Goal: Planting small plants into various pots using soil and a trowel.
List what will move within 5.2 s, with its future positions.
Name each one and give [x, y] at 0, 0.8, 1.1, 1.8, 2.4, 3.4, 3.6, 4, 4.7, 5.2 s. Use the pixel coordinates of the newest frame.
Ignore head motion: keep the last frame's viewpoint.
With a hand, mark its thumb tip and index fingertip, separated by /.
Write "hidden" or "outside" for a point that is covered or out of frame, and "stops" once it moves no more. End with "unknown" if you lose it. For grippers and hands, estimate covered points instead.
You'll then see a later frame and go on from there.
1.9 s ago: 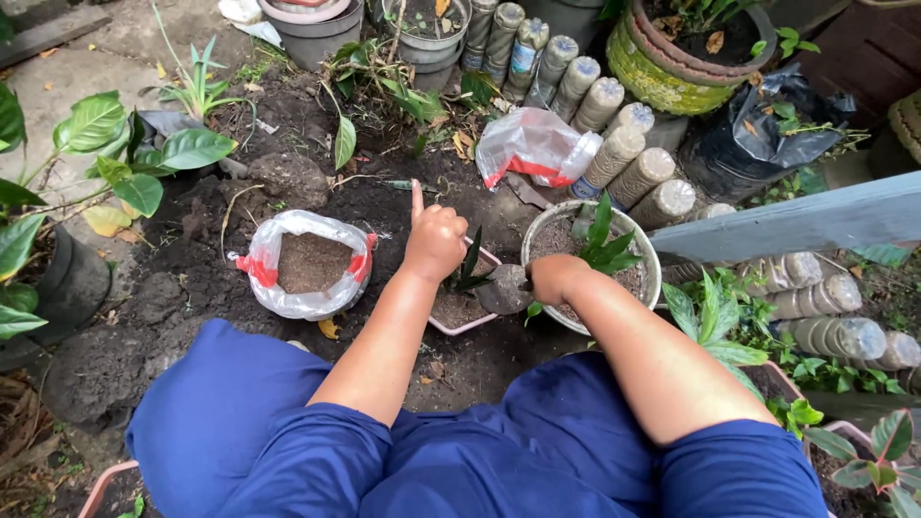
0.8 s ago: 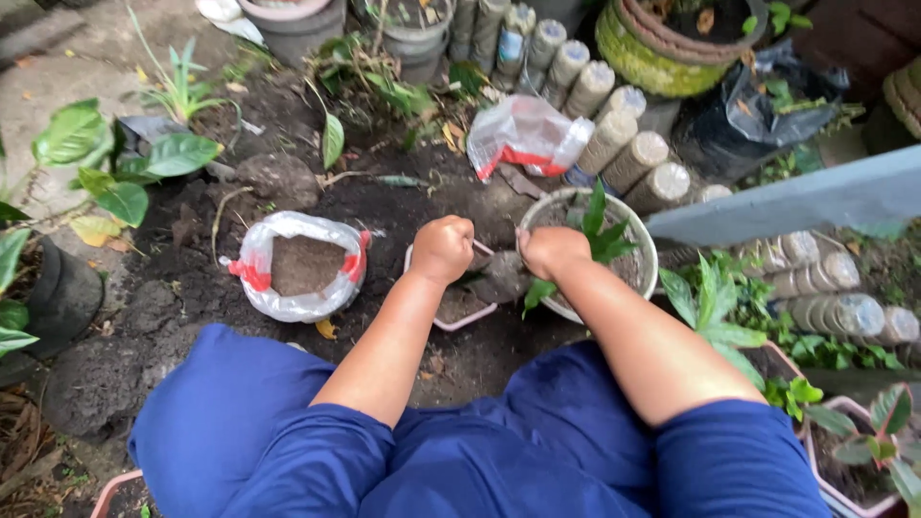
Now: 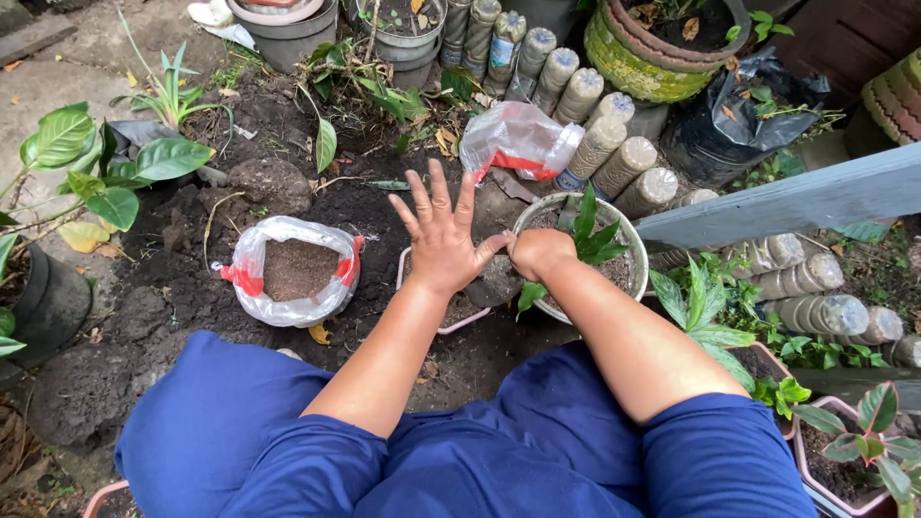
metal garden trowel: [497, 279] [499, 284] [500, 257] [494, 251] [476, 237] [508, 260] [514, 268] [512, 275] [512, 294] [511, 284]
pink hexagonal pot with dark-leaved plant: [453, 295] [453, 295] [453, 295] [443, 275] [451, 280] [448, 282] [454, 283] stops
left hand: [510, 241]/[468, 175] [431, 210]/[390, 185] [388, 269]/[383, 269] [422, 306]/[406, 292] [415, 269]/[406, 276] [407, 263]/[411, 285] [407, 201]/[370, 185] [432, 218]/[402, 192] [411, 246]/[408, 250] [430, 298]/[429, 316]
right hand: [505, 235]/[528, 258] [522, 293]/[534, 279] [544, 284]/[543, 280] [528, 270]/[528, 270] [511, 262]/[509, 261] [536, 280]/[538, 282] [545, 288]/[545, 288] [542, 287]/[542, 285] [549, 294]/[548, 289] [543, 288]/[548, 285]

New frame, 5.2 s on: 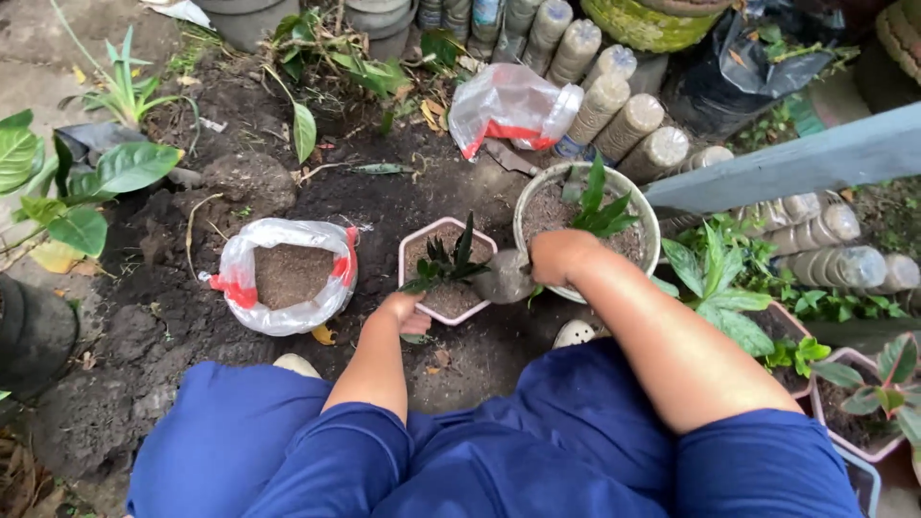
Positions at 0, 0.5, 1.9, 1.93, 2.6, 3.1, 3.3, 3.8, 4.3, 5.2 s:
metal garden trowel: [508, 275] [534, 220] [534, 242] [533, 241] [548, 222] [544, 218] [546, 205] [541, 225] [551, 222] [489, 275]
left hand: [425, 291]/[426, 309] [414, 278]/[402, 287] [426, 296]/[395, 267] [426, 296]/[395, 266] [414, 284]/[399, 274] [409, 275]/[402, 273] [410, 278]/[402, 275] [404, 266]/[397, 262] [512, 204]/[468, 134] [576, 192]/[587, 131]
right hand: [543, 276]/[548, 271] [567, 247]/[563, 229] [565, 249]/[567, 246] [563, 249]/[566, 245] [579, 232]/[582, 224] [573, 228]/[577, 221] [577, 217]/[579, 209] [573, 233]/[578, 225] [581, 228]/[588, 217] [521, 287]/[515, 273]

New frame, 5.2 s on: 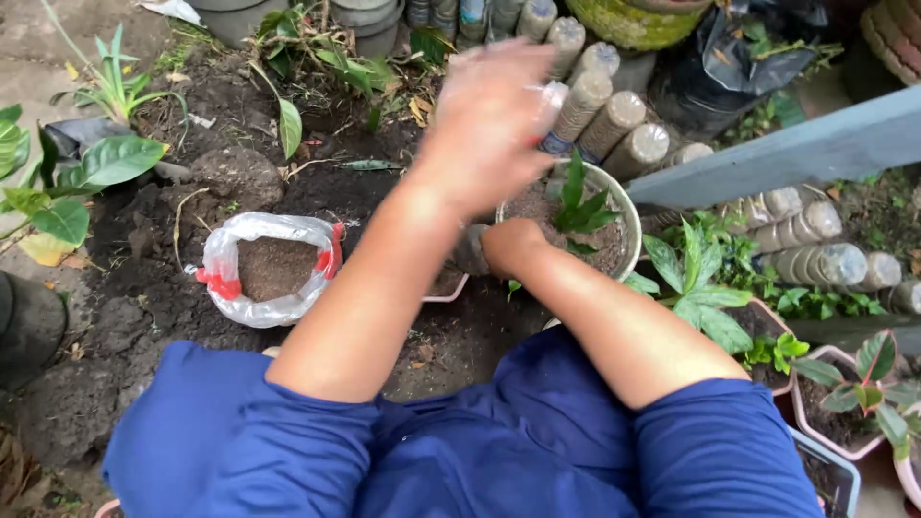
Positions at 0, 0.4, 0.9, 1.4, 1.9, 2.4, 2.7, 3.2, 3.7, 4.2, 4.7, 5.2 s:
metal garden trowel: [472, 249] [480, 232] [457, 218] [460, 216] [452, 221] [455, 220] [451, 217] [452, 208] [454, 221] [461, 216] [461, 211] [466, 225]
pink hexagonal pot with dark-leaved plant: [445, 283] [445, 283] [374, 261] [369, 251] [360, 250] [358, 252] [360, 249] [361, 241] [357, 243] stops
left hand: [547, 154]/[556, 92] [357, 234]/[356, 232] [396, 279]/[382, 254] [405, 289]/[360, 245] [412, 300]/[358, 245] stops
right hand: [502, 261]/[497, 248] [511, 242]/[512, 240] [487, 233]/[487, 230] [486, 234]/[485, 233] [483, 240]/[482, 235] [480, 232]/[474, 225] [485, 235]/[481, 230] [478, 229]/[479, 227] [476, 233]/[470, 229] [485, 239]/[489, 242] [481, 235]/[483, 236] [492, 235]/[495, 234]

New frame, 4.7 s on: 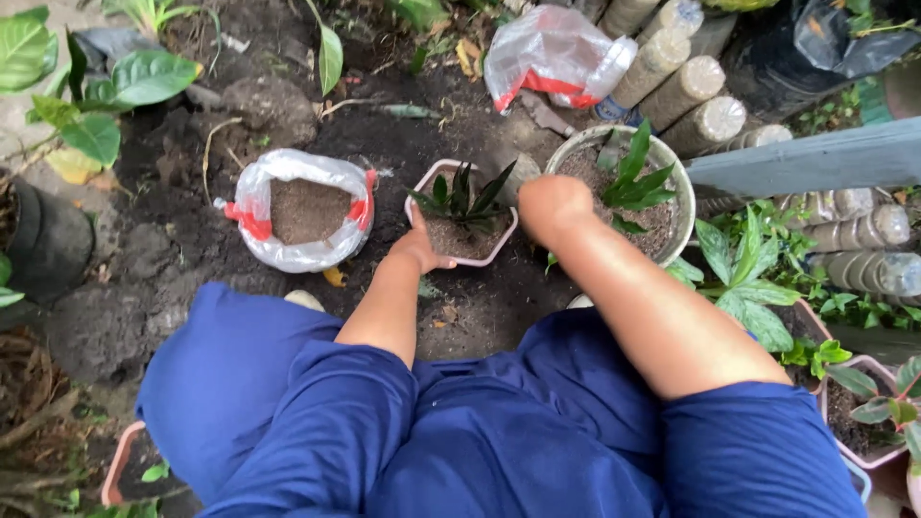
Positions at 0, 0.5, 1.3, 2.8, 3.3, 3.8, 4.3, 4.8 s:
metal garden trowel: [518, 180] [521, 195] [508, 186] [513, 189] [523, 192] [504, 242] stops
right hand: [536, 208]/[538, 209] [549, 209]/[551, 209] [535, 210]/[536, 210] [541, 211]/[541, 205] [548, 216]/[551, 216] [551, 244]/[553, 237] stops

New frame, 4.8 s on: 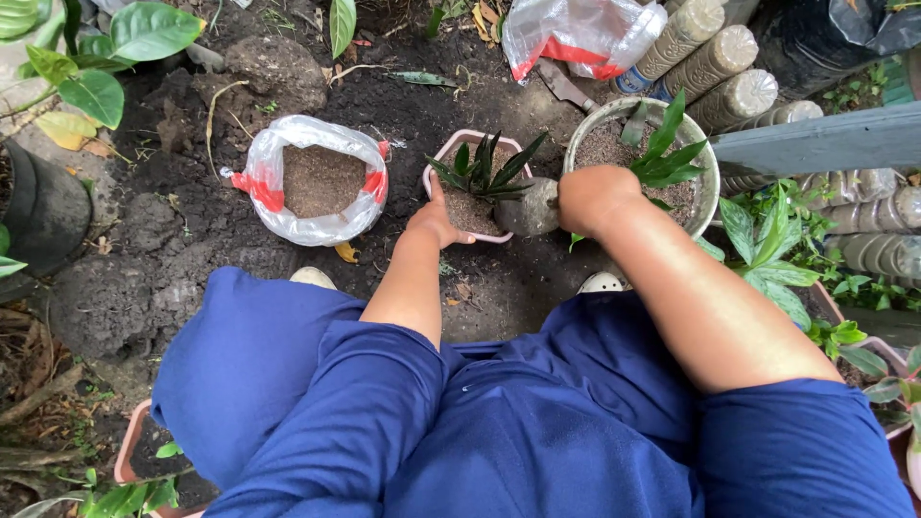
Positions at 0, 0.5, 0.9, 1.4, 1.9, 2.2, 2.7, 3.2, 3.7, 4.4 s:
metal garden trowel: [531, 207] [528, 209] [544, 194] [477, 192] [503, 212] [532, 204] [546, 208] [561, 171] [523, 130] [494, 142]
left hand: [472, 241]/[425, 170] [473, 245]/[425, 175] [467, 217]/[417, 173] [426, 188]/[433, 195] [429, 190]/[436, 195] [435, 194]/[409, 177] [452, 201]/[446, 197] [457, 195]/[447, 172] [513, 182]/[510, 167] [502, 200]/[511, 174]
right hand: [573, 216]/[577, 210] [573, 219]/[577, 213] [590, 210]/[593, 205] [525, 232]/[505, 208] [563, 235]/[556, 231] [588, 223]/[583, 220] [578, 239]/[575, 237] [619, 202]/[612, 204] [585, 160]/[552, 136] [565, 166]/[533, 152]

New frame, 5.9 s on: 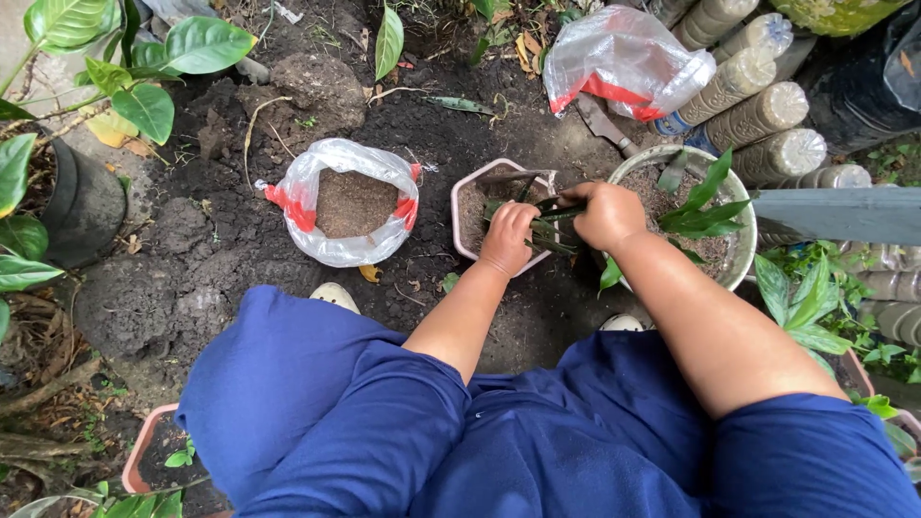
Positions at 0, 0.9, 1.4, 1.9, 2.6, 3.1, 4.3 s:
metal garden trowel: [524, 183] [523, 180] [519, 174] [522, 179] [602, 208] [634, 214] [579, 247]
left hand: [525, 234]/[536, 211] [525, 231]/[537, 210] [526, 226]/[537, 205] [532, 214]/[534, 203] [459, 224]/[434, 227] [500, 246]/[489, 243] [468, 240]/[458, 232]
right hand: [575, 220]/[564, 200] [591, 210]/[570, 192] [586, 206]/[567, 190] [585, 207]/[564, 191] [617, 223]/[617, 207] [668, 256]/[679, 228] [617, 287]/[597, 269]

